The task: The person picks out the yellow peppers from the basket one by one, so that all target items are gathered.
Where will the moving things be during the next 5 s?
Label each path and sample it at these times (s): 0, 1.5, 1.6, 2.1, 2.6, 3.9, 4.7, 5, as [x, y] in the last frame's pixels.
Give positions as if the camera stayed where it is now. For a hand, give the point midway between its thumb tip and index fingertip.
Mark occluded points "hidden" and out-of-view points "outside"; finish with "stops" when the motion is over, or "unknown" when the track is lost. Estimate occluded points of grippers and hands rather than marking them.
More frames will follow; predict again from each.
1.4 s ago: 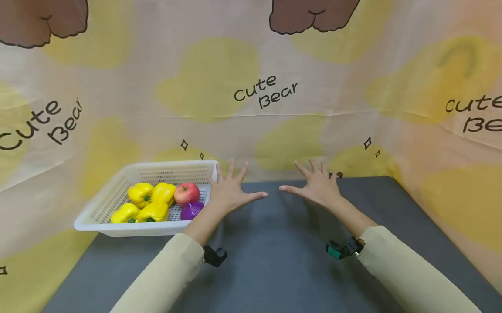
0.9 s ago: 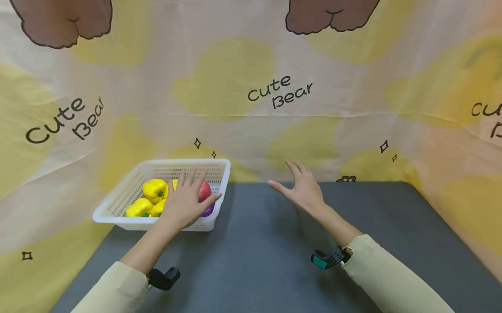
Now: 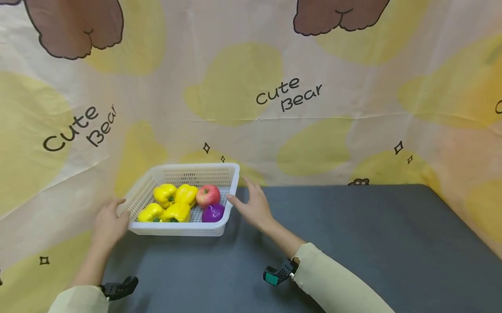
white plastic basket: [180, 199] [206, 199] [209, 199] [219, 199] [230, 199] [293, 198] [331, 196] [339, 195]
yellow bell pepper: [151, 215] [178, 214] [180, 214] [192, 214] [201, 215] [257, 214] [294, 210] [300, 209]
yellow bell pepper: [177, 214] [204, 213] [207, 214] [219, 214] [229, 215] [286, 212] [323, 211] [330, 210]
yellow bell pepper: [165, 195] [189, 194] [192, 194] [202, 194] [210, 194] [259, 192] [291, 189] [297, 188]
left hand: [120, 205] [142, 207] [145, 206] [159, 207] [172, 206] [234, 198] [273, 193] [282, 189]
right hand: [232, 185] [251, 198] [254, 199] [269, 198] [281, 198] [348, 196] [392, 192] [397, 189]

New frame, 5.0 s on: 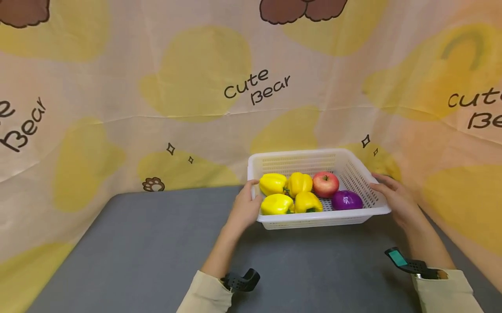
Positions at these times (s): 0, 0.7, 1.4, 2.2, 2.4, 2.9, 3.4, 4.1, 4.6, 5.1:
yellow bell pepper: [277, 206] [283, 205] [284, 204] [290, 199] [292, 198] [284, 186] [260, 169] [232, 171] [227, 183] [224, 189]
left hand: [256, 187] [274, 180] [294, 197] [297, 194] [299, 191] [286, 177] [257, 163] [228, 164] [223, 175] [219, 180]
right hand: [365, 178] [372, 177] [373, 178] [371, 177] [372, 177] [371, 176] [371, 176] [372, 177] [375, 178] [376, 179]

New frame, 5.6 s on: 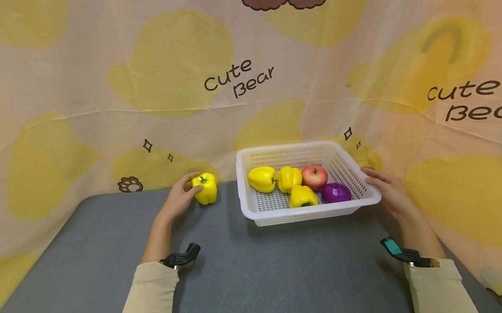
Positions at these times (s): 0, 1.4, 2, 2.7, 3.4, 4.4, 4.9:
left hand: [198, 179] [215, 163] [270, 171] [304, 181] [309, 197] [297, 182] [296, 181]

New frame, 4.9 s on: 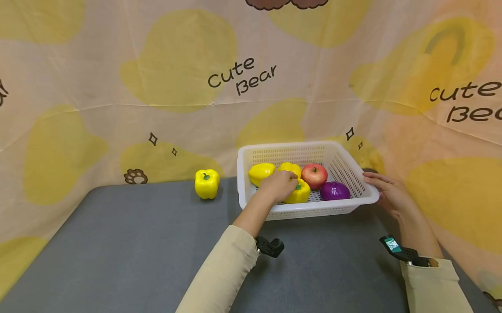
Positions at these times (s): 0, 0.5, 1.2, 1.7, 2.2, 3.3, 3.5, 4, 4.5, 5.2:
yellow bell pepper: [297, 191] [296, 191] [297, 190] [298, 184] [292, 174] [187, 150] [184, 152] [178, 161] [175, 170] [178, 180]
left hand: [295, 178] [300, 186] [298, 187] [298, 181] [291, 170] [185, 147] [181, 148] [174, 156] [172, 164] [176, 173]

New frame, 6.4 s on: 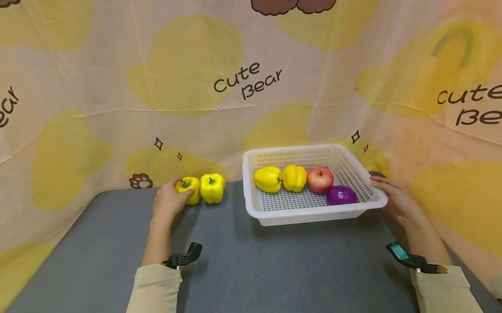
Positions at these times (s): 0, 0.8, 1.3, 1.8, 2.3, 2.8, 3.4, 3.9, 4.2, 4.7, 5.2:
left hand: [183, 183] [184, 182] [183, 176] [198, 162] [237, 165] [272, 167] [287, 166] [281, 175] [281, 178] [277, 180] [279, 183]

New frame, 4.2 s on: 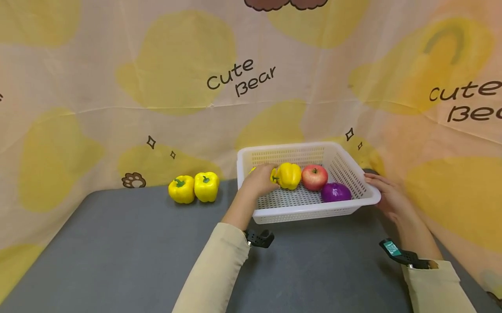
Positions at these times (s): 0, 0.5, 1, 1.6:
yellow bell pepper: [265, 177] [268, 182] [270, 185] [275, 182]

